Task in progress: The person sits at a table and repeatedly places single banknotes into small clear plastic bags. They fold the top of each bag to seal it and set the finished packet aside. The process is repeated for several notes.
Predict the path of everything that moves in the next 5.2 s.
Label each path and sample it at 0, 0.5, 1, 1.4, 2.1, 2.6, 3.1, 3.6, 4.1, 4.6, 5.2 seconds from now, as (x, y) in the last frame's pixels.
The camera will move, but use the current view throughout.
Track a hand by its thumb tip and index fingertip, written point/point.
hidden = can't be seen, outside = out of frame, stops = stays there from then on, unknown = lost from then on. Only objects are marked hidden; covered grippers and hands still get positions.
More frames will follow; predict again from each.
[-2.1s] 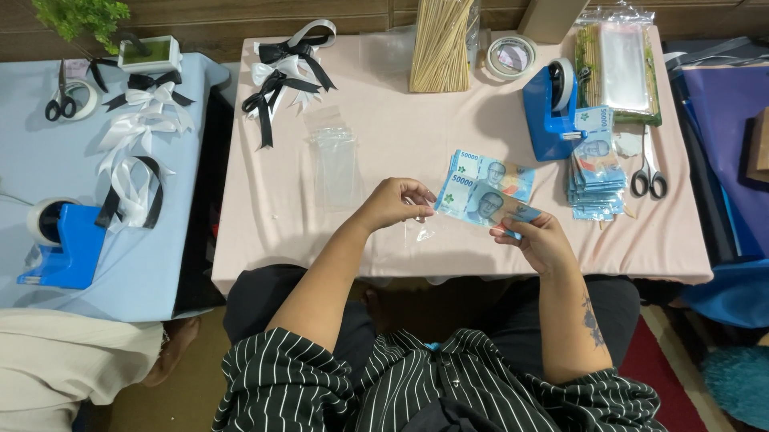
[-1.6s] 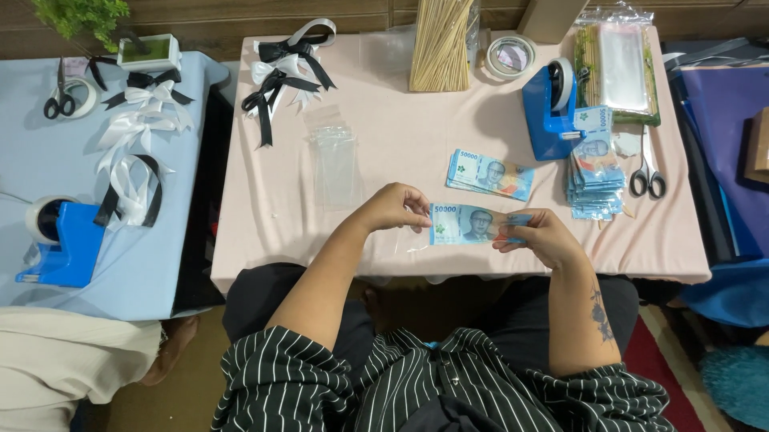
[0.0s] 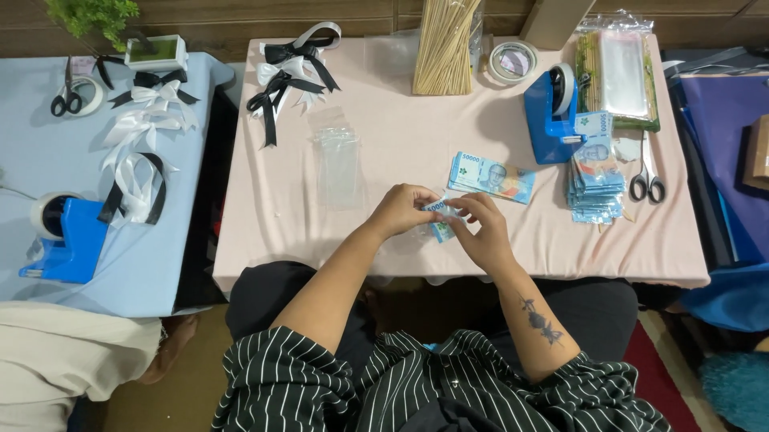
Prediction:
blue 50000 banknote: (445, 216) (443, 219) (467, 231) (467, 225) (445, 232) (435, 228) (435, 226) (435, 221) (439, 227) (442, 228) (437, 224)
small clear plastic bag: (411, 238) (406, 239) (408, 243) (411, 237) (423, 236) (426, 230) (427, 229) stops
left hand: (444, 221)/(448, 204) (435, 228)/(440, 216) (435, 238)/(442, 221) (430, 226)/(434, 212) (440, 233)/(444, 217) (433, 229)/(438, 212) (436, 224)/(439, 205) (433, 224)/(438, 206) (434, 228)/(438, 212) (437, 227)/(439, 217) (441, 223)/(442, 212)
right hand: (448, 217)/(446, 202) (461, 229)/(456, 219) (486, 230)/(491, 221) (483, 222)/(489, 215) (462, 229)/(465, 221) (463, 225)/(467, 217) (448, 226)/(449, 218) (479, 219)/(483, 207) (477, 226)/(480, 218) (478, 226)/(481, 218) (476, 219)/(476, 211)

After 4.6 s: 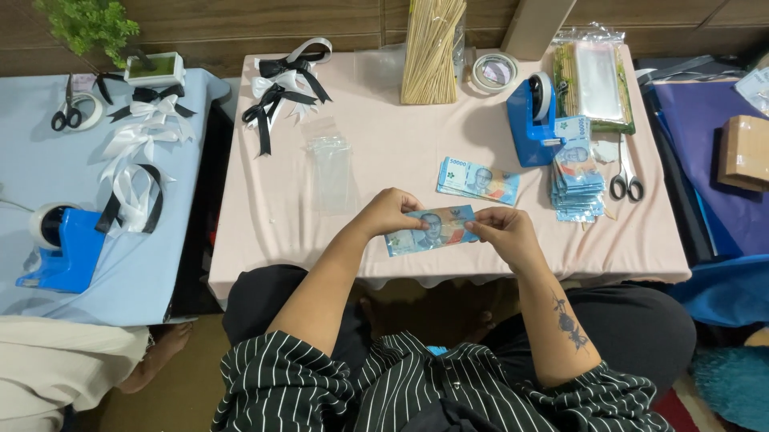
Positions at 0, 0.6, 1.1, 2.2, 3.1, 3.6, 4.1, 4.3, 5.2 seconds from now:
blue 50000 banknote: (431, 230) (426, 226) (436, 179) (419, 195) (418, 193) (416, 195) (413, 196) (410, 195) (421, 194)
small clear plastic bag: (425, 232) (422, 228) (426, 178) (413, 195) (412, 192) (413, 195) (412, 196) (410, 195) (421, 194)
left hand: (427, 229)/(428, 220) (430, 225)/(431, 215) (432, 191)/(418, 190) (435, 193)/(426, 186) (439, 202)/(423, 193) (443, 200)/(427, 191) (451, 207)/(434, 191) (448, 207)/(433, 192) (402, 184)/(391, 176)
right hand: (465, 227)/(468, 220) (463, 220)/(463, 213) (468, 193)/(472, 188) (467, 212)/(452, 201) (456, 210)/(465, 207) (454, 208)/(462, 204) (452, 211)/(458, 207) (454, 212)/(456, 208) (475, 212)/(476, 201)

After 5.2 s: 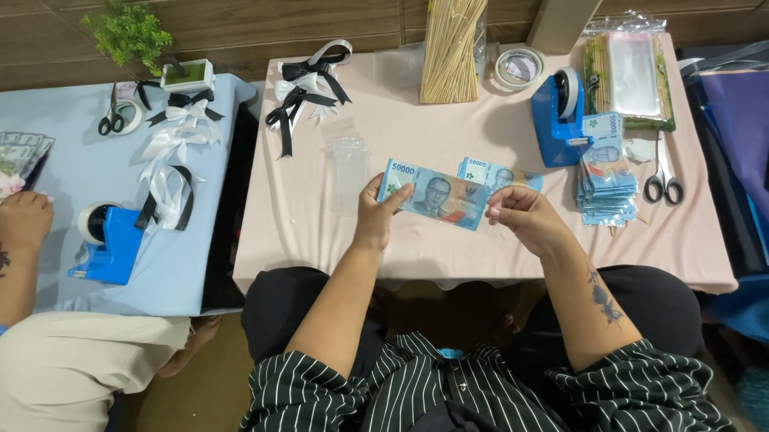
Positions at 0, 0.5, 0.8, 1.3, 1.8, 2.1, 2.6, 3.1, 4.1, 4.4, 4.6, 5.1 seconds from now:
blue 50000 banknote: (434, 194) (454, 218) (461, 234) (462, 234) (460, 234) (457, 233) (435, 233) stops
small clear plastic bag: (434, 194) (454, 218) (461, 234) (462, 234) (460, 234) (457, 233) (435, 233) stops
left hand: (414, 184)/(404, 176) (418, 218)/(419, 211) (408, 239)/(425, 240) (422, 246)/(421, 239) (424, 243)/(421, 238) (422, 241)/(420, 238) (451, 239)/(455, 225) (454, 243)/(456, 224) (455, 243)/(453, 212) (455, 242)/(458, 218) (455, 242)/(458, 220) (448, 241)/(457, 219)
right hand: (490, 213)/(492, 201) (503, 230)/(500, 224) (506, 233)/(500, 233) (495, 217)/(494, 194) (429, 258)/(451, 225) (459, 248)/(483, 220) (444, 248)/(473, 218) (452, 255)/(478, 222) (446, 249)/(465, 217) (445, 251)/(464, 216) (445, 253)/(464, 216) (445, 269)/(457, 224)

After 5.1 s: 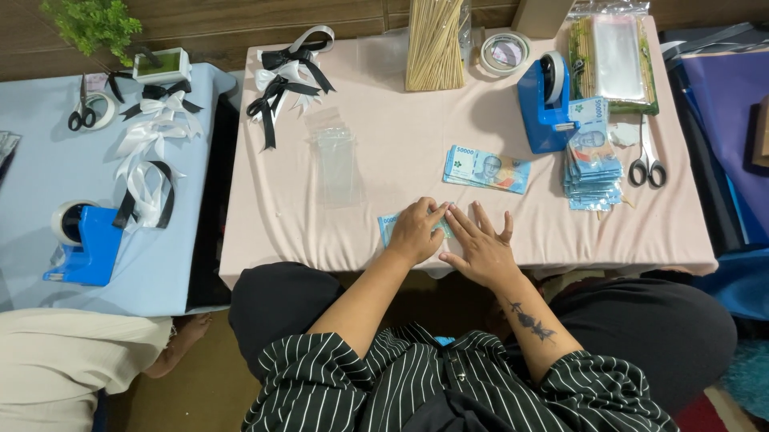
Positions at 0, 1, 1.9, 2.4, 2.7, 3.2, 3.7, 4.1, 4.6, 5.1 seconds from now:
blue 50000 banknote: (423, 226) (423, 226) (452, 216) (634, 94) (596, 138) (586, 138) stops
small clear plastic bag: (423, 226) (423, 226) (452, 216) (634, 94) (596, 138) (586, 138) stops
small clear plastic bag: hidden hidden hidden (335, 159) (335, 159) (337, 161) (405, 202) (443, 225) (446, 226) (437, 224)
left hand: (439, 230)/(447, 208) (435, 241)/(441, 211) (424, 200)/(422, 194) (366, 185)/(373, 179) (342, 200)/(352, 200) (357, 195)/(363, 199) (421, 238)/(423, 235) (439, 240)/(437, 232) (437, 242)/(443, 220) (453, 222)/(452, 203)
right hand: (437, 258)/(447, 212) (429, 253)/(449, 220) (499, 209)/(501, 204) (660, 129)/(656, 134) (625, 152)/(635, 153) (614, 136)/(612, 148) (543, 161)/(544, 161) (463, 216)/(471, 209) (460, 222)/(470, 207) (451, 204)/(451, 200)

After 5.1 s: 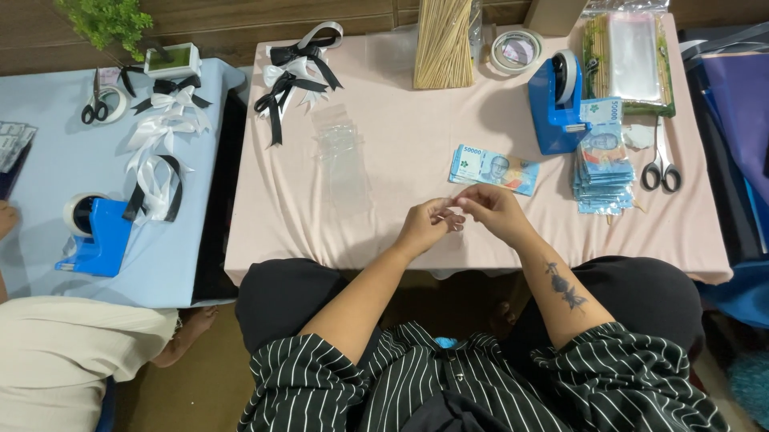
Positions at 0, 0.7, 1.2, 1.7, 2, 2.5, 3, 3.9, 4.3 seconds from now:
left hand: (459, 221)/(458, 202) (433, 241)/(428, 244) (434, 237)/(463, 235) (442, 227)/(459, 220) (452, 219)/(456, 211) (450, 205)/(451, 198) (448, 214)/(453, 211) (443, 214)/(438, 216) (444, 209)/(439, 212)
right hand: (458, 203)/(458, 200) (448, 231)/(449, 225) (449, 223)/(451, 223) (451, 223)/(454, 211) (464, 206)/(466, 195) (466, 201)/(472, 187) (470, 195)/(458, 189) (445, 217)/(446, 209) (448, 207)/(453, 203)

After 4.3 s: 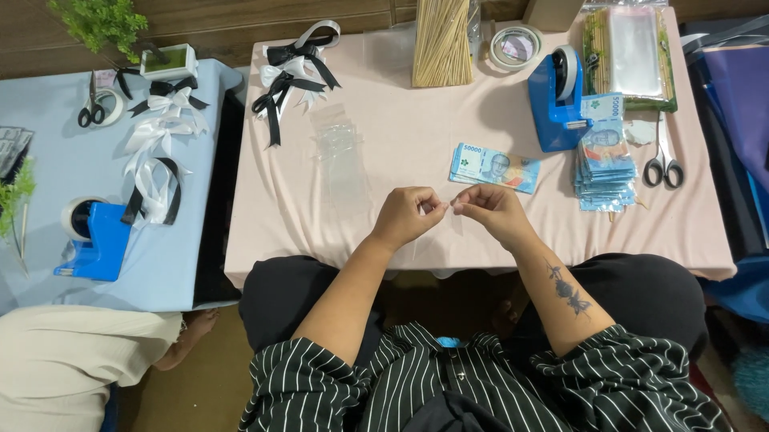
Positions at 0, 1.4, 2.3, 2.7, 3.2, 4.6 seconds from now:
small clear plastic bag: (436, 228) (434, 227) (423, 220) (422, 221) (424, 218) (407, 210)
left hand: (443, 209)/(439, 212) (440, 202)/(437, 207) (425, 219)/(434, 183) (435, 208)/(437, 208) (429, 202)/(428, 200) (424, 190)/(420, 183)
right hand: (448, 207)/(453, 203) (482, 191)/(486, 169) (460, 202)/(455, 188) (455, 209)/(455, 185) (462, 209)/(468, 179) (516, 180)/(514, 171)

